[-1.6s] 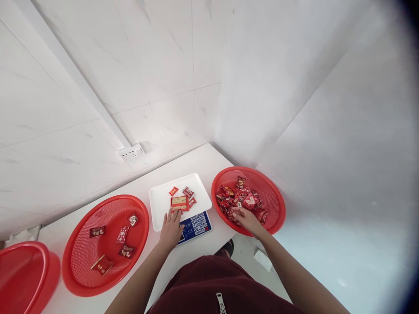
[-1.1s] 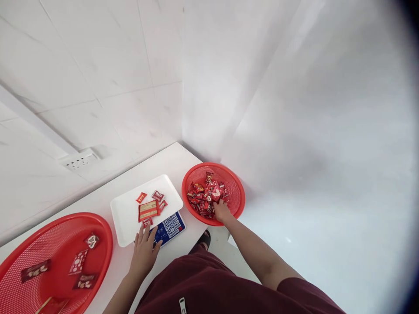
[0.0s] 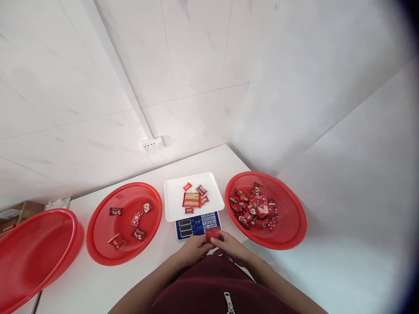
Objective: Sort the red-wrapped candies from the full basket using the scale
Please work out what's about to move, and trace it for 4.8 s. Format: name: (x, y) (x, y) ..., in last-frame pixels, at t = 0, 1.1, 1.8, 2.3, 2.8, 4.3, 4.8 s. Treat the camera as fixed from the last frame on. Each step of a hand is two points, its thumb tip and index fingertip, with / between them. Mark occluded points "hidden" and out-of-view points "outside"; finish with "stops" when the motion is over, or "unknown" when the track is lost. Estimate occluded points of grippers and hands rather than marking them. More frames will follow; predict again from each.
red plastic basket: (124, 223) (124, 223) hidden hidden (54, 230) stops
red plastic basket: (33, 257) (33, 257) (33, 257) (33, 257) (107, 250) (119, 228) (119, 228)
left hand: (214, 243)/(215, 250) (92, 249)/(79, 242) unknown
right hand: (210, 238)/(206, 237) (209, 224)/(208, 228) (209, 225)/(208, 229) (212, 225)/(212, 228) (211, 224)/(210, 229) (207, 229)/(209, 233) (212, 231)/(212, 233)

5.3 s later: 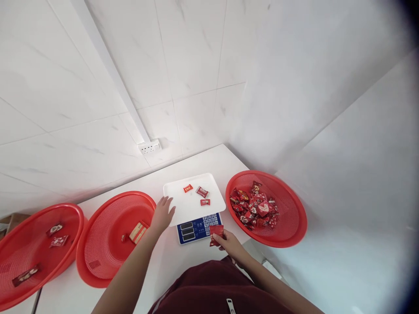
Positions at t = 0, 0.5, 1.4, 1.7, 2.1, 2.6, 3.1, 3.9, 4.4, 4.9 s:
small orange-red candy: (188, 188) (183, 192) (140, 251) stops
dark red candy with white lettering: (202, 192) (202, 192) (202, 192) (202, 192) (202, 192) (202, 192) (198, 192) (120, 242) stops
small red candy: (205, 202) (205, 202) (204, 201) (176, 209) (177, 207) (111, 240) stops
square red candy packet: (217, 235) (225, 239) (224, 235) (217, 234) (218, 230) (215, 230) (221, 227) (191, 189) stops
left hand: (173, 206)/(172, 199) (180, 196)/(186, 194) (199, 204)/(204, 201) (163, 213)/(167, 208) (174, 211)/(180, 207) (177, 208)/(182, 201) (192, 197)/(197, 189) (172, 205)/(163, 194) (184, 212)/(178, 198) (201, 214)/(197, 201)
right hand: (212, 233)/(212, 236) (221, 237)/(221, 239) (220, 232)/(220, 234) (213, 233)/(213, 235) (214, 229)/(214, 231) (211, 229)/(212, 230) (217, 223)/(218, 224) unknown

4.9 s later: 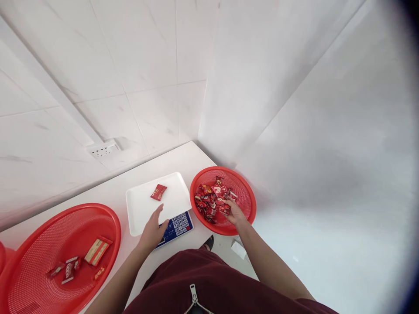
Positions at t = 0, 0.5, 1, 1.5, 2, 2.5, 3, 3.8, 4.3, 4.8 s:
small dark red candy: hidden hidden (170, 198) (168, 189) stops
bunch of red-wrapped candies: (224, 207) (178, 215) (155, 224) (166, 237) (162, 238) (168, 235) (167, 234) (185, 233) (207, 209) hidden
left hand: (166, 218)/(163, 205) (176, 208)/(182, 208) (154, 217)/(158, 216) (170, 227)/(171, 226) (161, 226)/(165, 228) (168, 224)/(171, 227) (165, 221)/(171, 226) (190, 231)/(190, 226) (209, 214)/(200, 196) (221, 213)/(209, 197)
right hand: (223, 199)/(223, 195) (174, 213)/(176, 202) (166, 200)/(167, 194) (168, 221)/(170, 222) (180, 203)/(180, 197) (217, 207)/(214, 201) unknown

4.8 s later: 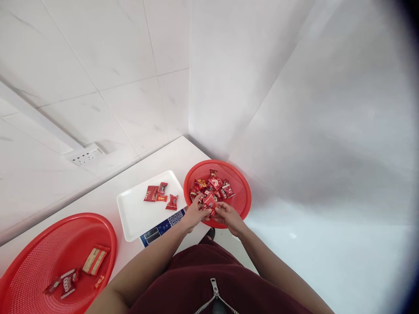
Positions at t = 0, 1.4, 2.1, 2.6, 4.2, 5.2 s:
red plastic basket: outside outside outside outside outside (57, 255)
red candy packet with pale emblem: (209, 201) hidden (147, 215) stops
left hand: (215, 209)/(203, 194) (175, 204)/(170, 193) (50, 256)/(27, 258) outside (50, 275)/(8, 294) (110, 253)/(103, 233)
right hand: (213, 207)/(214, 205) (205, 215)/(205, 210) (197, 219)/(196, 214) (192, 225)/(192, 221) (191, 228)/(191, 224) (189, 230)/(189, 226)

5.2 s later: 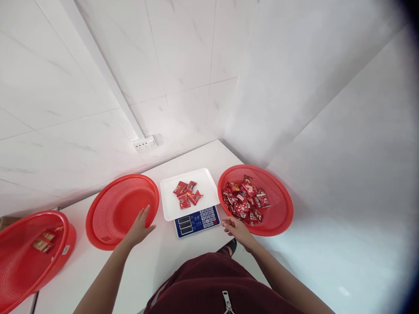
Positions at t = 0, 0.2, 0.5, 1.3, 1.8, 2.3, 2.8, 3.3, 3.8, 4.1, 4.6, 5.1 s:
square red candy packet: (181, 188) (181, 188) (181, 188) (181, 188) (183, 186) (148, 200) (148, 207) stops
small dark red candy: (192, 185) (192, 185) (192, 185) (192, 185) (192, 185) (192, 185) (192, 185) (192, 185) (192, 185) (190, 190) (188, 207) (140, 203)
small orange-red candy: hidden hidden hidden (188, 194) (188, 194) (188, 194) (188, 194) (188, 195) (167, 201) (138, 192) stops
red pillow-shaped candy: (195, 197) (195, 197) (195, 197) (195, 197) (195, 200) (200, 198) (188, 208) (129, 203) stops
red candy packet with pale emblem: (184, 201) (184, 201) (186, 199) (153, 198) (135, 217) stops
left hand: (154, 223)/(150, 206) (178, 206)/(179, 199) (188, 205)/(190, 203) (153, 201)/(154, 193) (182, 191)/(181, 188) (150, 199)/(147, 194) (192, 205)/(188, 209) (150, 206)/(151, 206) (164, 195)/(165, 197) (160, 200)/(161, 199) (190, 206)/(189, 204) (151, 209)/(157, 205)
right hand: (222, 224)/(222, 221) (221, 224)/(220, 221) (223, 225)/(222, 223) (203, 210)/(200, 207) (201, 203)/(195, 196) (199, 203)/(201, 199) (189, 218)/(187, 203) (192, 205)/(187, 202) (191, 201)/(183, 198) (197, 194)/(187, 189) (192, 209)/(187, 205) (236, 218)/(240, 202)

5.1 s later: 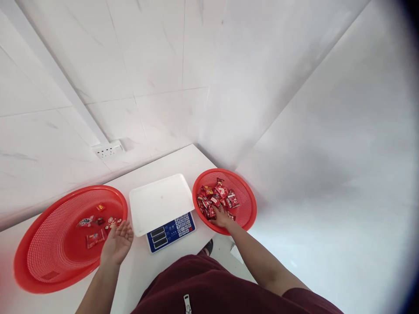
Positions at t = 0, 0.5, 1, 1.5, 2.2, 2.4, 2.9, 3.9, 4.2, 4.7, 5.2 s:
bunch of red-wrapped candies: (216, 209) (220, 207) (226, 207) (184, 212) (182, 208) (178, 211) (183, 215) (218, 212) hidden hidden hidden
red candy with white picture: hidden hidden hidden hidden hidden hidden hidden (228, 203) (231, 203) (178, 219) (172, 223)
left hand: (116, 227)/(123, 222) (152, 225)/(154, 220) (162, 220)/(163, 217) (180, 209)/(179, 203) (154, 207)/(157, 207) (164, 208)/(168, 208) (158, 206)/(158, 206) (163, 223)/(164, 220) (164, 222)/(165, 220) (177, 220)/(179, 219) (172, 224)/(172, 223)
right hand: (210, 222)/(213, 205) (218, 212)/(216, 203) (223, 198)/(225, 198) (184, 220)/(182, 212) (178, 203)/(182, 201) (171, 209)/(174, 205) (177, 211)/(179, 207) (226, 210)/(227, 201) (227, 204)/(225, 204) (184, 223)/(179, 226) (177, 221)/(180, 222)

